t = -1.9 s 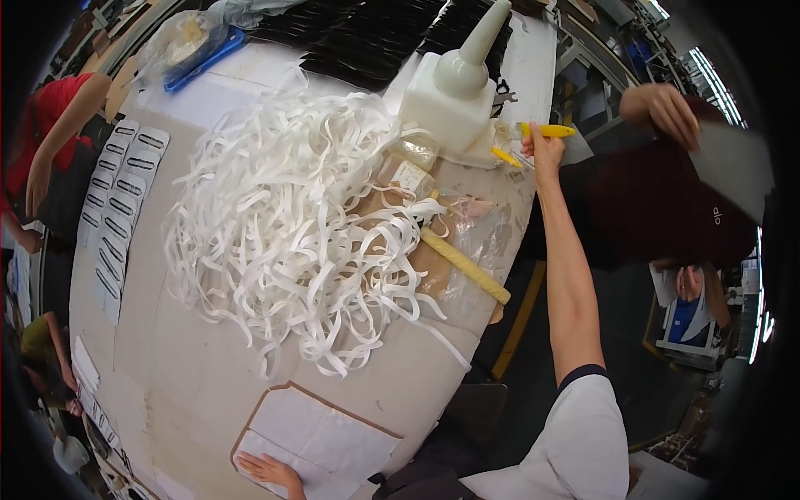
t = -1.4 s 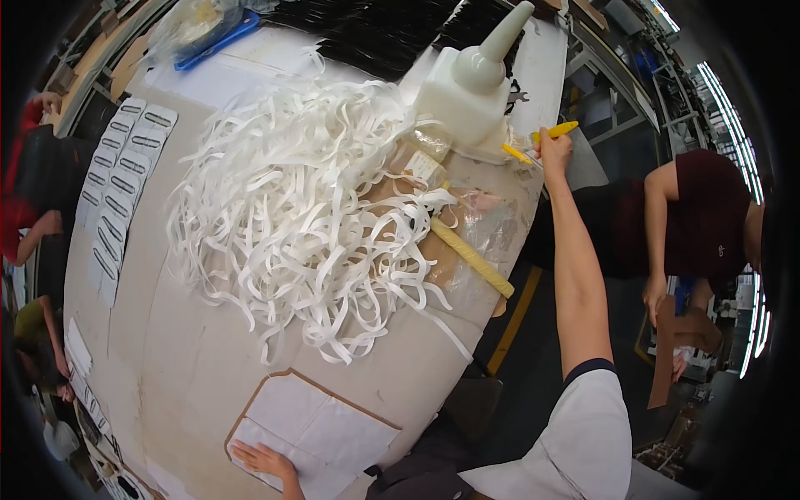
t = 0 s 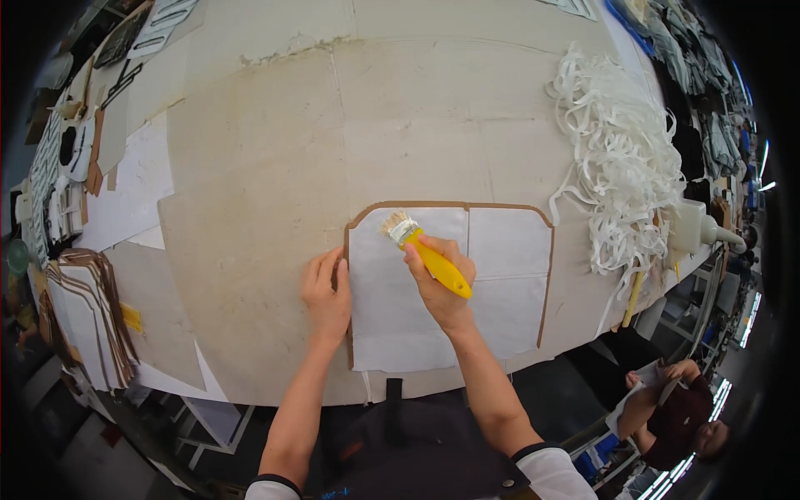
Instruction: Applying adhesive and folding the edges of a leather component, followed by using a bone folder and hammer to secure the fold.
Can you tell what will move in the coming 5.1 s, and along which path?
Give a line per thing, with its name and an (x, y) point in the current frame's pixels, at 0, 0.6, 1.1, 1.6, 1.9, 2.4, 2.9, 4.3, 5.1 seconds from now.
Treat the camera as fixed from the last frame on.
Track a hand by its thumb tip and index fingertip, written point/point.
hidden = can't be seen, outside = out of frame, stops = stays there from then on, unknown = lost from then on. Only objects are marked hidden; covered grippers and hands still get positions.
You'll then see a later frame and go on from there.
yellow-handled glue brush: (428, 256) (396, 253) (388, 256) (431, 252) (423, 254) (407, 242) (451, 254) (503, 250) (481, 254)
left hand: (343, 264)/(340, 249) (354, 258)/(351, 243) (353, 258)/(351, 242) (349, 257)/(343, 241) (350, 257)/(345, 241) (351, 256)/(346, 240) (343, 258)/(341, 241) (339, 262)/(326, 257) (335, 276)/(326, 276)
right hand: (406, 250)/(420, 238) (376, 251)/(387, 237) (372, 253)/(383, 242) (400, 250)/(412, 241) (403, 247)/(415, 238) (388, 232)/(400, 224) (426, 245)/(441, 238) (486, 239)/(499, 236) (489, 240)/(504, 234)

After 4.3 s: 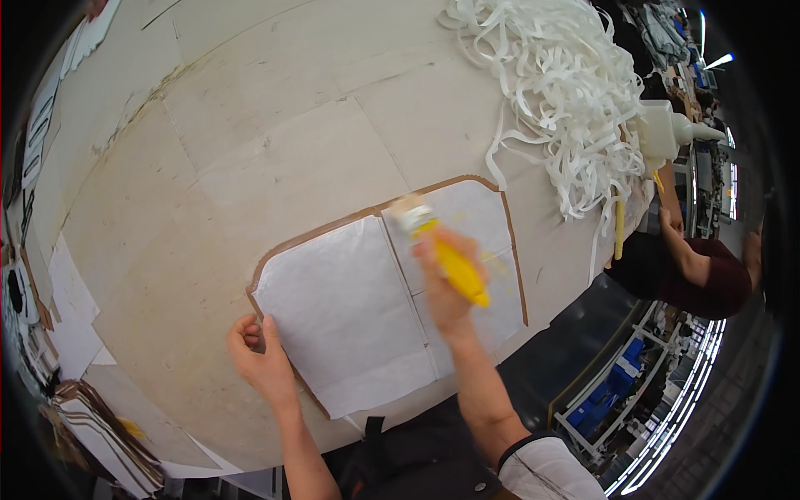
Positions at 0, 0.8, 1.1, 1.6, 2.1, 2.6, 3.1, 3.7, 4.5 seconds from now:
yellow-handled glue brush: (442, 250) (448, 252) (513, 213) (448, 251) (531, 211) (546, 182) (542, 175) (538, 217) (461, 244)
brown leather panel with white backing: (390, 295) (397, 293) (371, 310) (393, 295) (396, 294) (392, 294) (391, 296) (387, 300) (382, 307)
left hand: (267, 321)/(254, 319) (271, 336)/(263, 338) (256, 365)/(252, 367) (384, 286)/(387, 266) (418, 267)/(425, 244) (442, 259)/(448, 232) (450, 256)/(456, 228) (387, 320)/(390, 300) (326, 361)/(325, 344)
right hand: (416, 242)/(431, 234) (419, 243)/(436, 231) (441, 229)/(464, 215) (405, 257)/(420, 240) (466, 227)/(486, 211) (491, 197)/(500, 186) (488, 199)/(495, 186) (486, 222)/(500, 209) (429, 242)/(435, 232)

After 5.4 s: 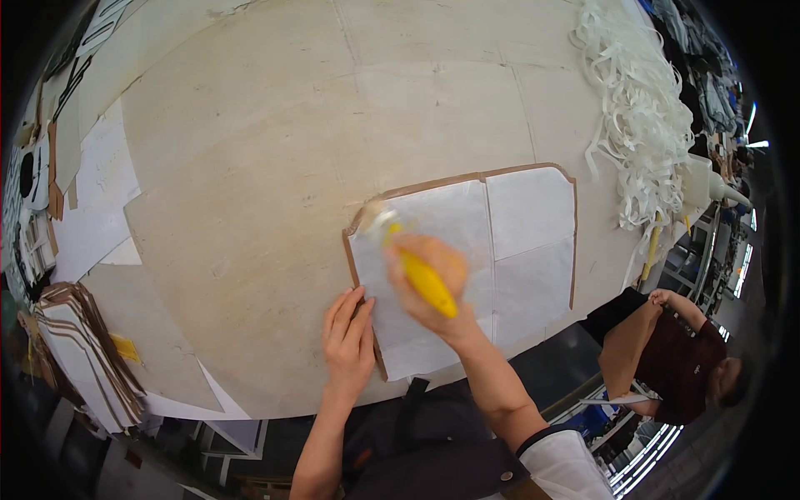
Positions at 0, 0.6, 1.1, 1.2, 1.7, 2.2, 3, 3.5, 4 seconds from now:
yellow-handled glue brush: (410, 260) (500, 224) (646, 237) (661, 256) (705, 271) (696, 219) (705, 219) stops
brown leather panel with white backing: (465, 267) (465, 261) (482, 256) (489, 257) (486, 265) stops
left hand: (366, 319)/(369, 302) (361, 312)/(363, 295) (446, 253)/(449, 229) (457, 232)/(455, 205) (441, 217)/(438, 185) (426, 221)/(412, 191) (411, 296)/(401, 273) (557, 274)/(542, 246) (591, 216)/(596, 198)
right hand: (381, 254)/(389, 246) (454, 213)/(464, 206) (608, 223)/(607, 220) (629, 246)/(628, 243) (696, 269)/(692, 264) (690, 215)/(688, 217) (646, 259)/(638, 263) (609, 301)/(593, 280) (613, 277)/(621, 272)

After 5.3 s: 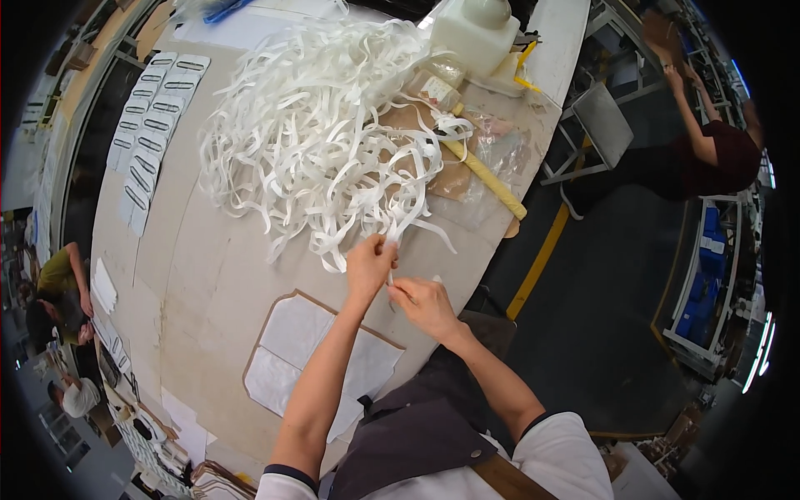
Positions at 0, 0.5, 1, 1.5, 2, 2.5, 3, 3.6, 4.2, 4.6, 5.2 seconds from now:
white reinforcement tape strip: (390, 276) (375, 253) (361, 239) (373, 236) (356, 219) (213, 255) (242, 365) (249, 431) (288, 450) (293, 441) (282, 373)
left hand: (397, 241)/(390, 241) (380, 230)/(384, 244) (327, 197)/(333, 204) (344, 210)/(356, 211) (327, 169)/(337, 165) (203, 249)/(212, 225) (220, 351)/(218, 337) (213, 445)/(211, 429) (343, 478)/(330, 476) (273, 436)/(282, 432) (272, 384)/(273, 386)
right hand: (402, 282)/(399, 277) (386, 207)/(393, 206) (404, 195)/(401, 190) (411, 191)/(404, 183) (414, 186)/(405, 184) (477, 191)/(480, 187) (283, 371)/(281, 370) (309, 399)/(310, 399) (293, 454)/(295, 453) (302, 444)/(305, 442) (289, 368)/(295, 365)

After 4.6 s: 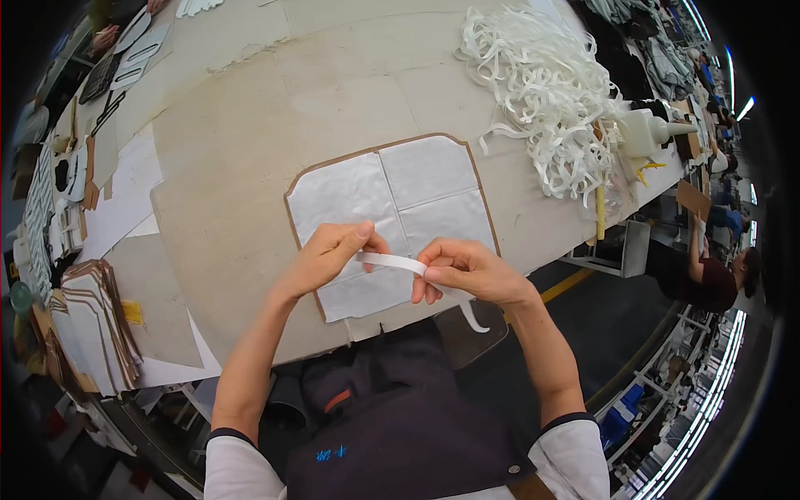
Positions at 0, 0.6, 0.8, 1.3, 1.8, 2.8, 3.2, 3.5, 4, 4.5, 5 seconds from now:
white reinforcement tape strip: (400, 262) (386, 192) (379, 175) (376, 162) (374, 161) (374, 159) (375, 158) (375, 159) (383, 159) stops
left hand: (375, 238)/(380, 244) (362, 194)/(354, 199) (358, 181)/(349, 187) (353, 168)/(344, 174) (351, 166)/(341, 174) (351, 163)/(340, 172) (352, 161)/(342, 172) (350, 165)/(343, 165) (382, 188)/(379, 166) (387, 195)/(377, 166) (395, 198)/(378, 166)
right hand: (430, 268)/(419, 272) (409, 191)/(408, 195) (399, 168)/(405, 173) (394, 155)/(403, 158) (393, 155)/(403, 157) (394, 152)/(404, 155) (392, 152)/(404, 154) (392, 153)/(402, 155) (426, 151)/(434, 152) (453, 146)/(455, 150) (449, 145)/(453, 148)

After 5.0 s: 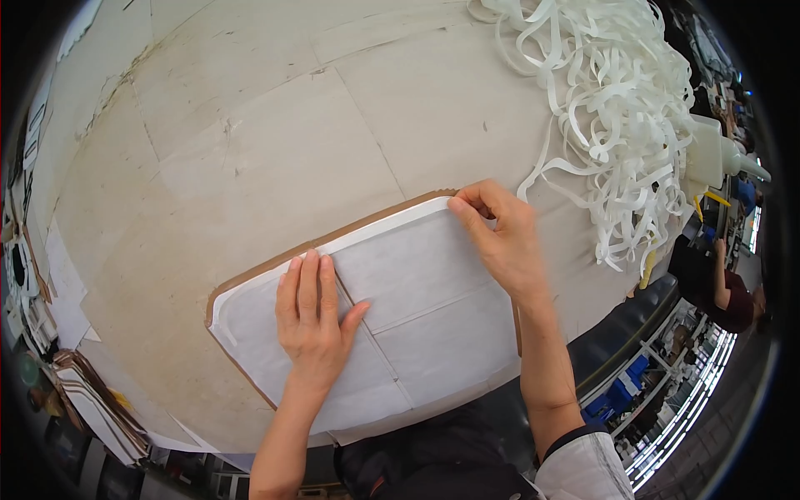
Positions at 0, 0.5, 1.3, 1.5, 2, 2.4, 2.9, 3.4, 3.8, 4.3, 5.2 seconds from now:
white reinforcement tape strip: (330, 247) (335, 244) (346, 241) (347, 241) (360, 236) (363, 233) (364, 232) (366, 230) (363, 232) (350, 235) (331, 237)
left hand: (363, 299)/(325, 259) (363, 298)/(327, 256) (427, 274)/(408, 229) (441, 268)/(422, 225) (451, 270)/(434, 218) (458, 263)/(438, 215) (453, 250)/(459, 213) (462, 249)/(459, 215) (447, 248)/(469, 216) (449, 247)/(470, 212) (441, 281)/(449, 242)
right hand: (454, 203)/(461, 202) (449, 204)/(458, 206) (445, 205)/(453, 210) (444, 205)/(452, 212) (472, 222)/(480, 220) (479, 219)/(483, 222) (478, 218)/(484, 225) (476, 221)/(483, 225) (477, 216)/(482, 225) (475, 213)/(485, 226) (483, 239)/(483, 208)

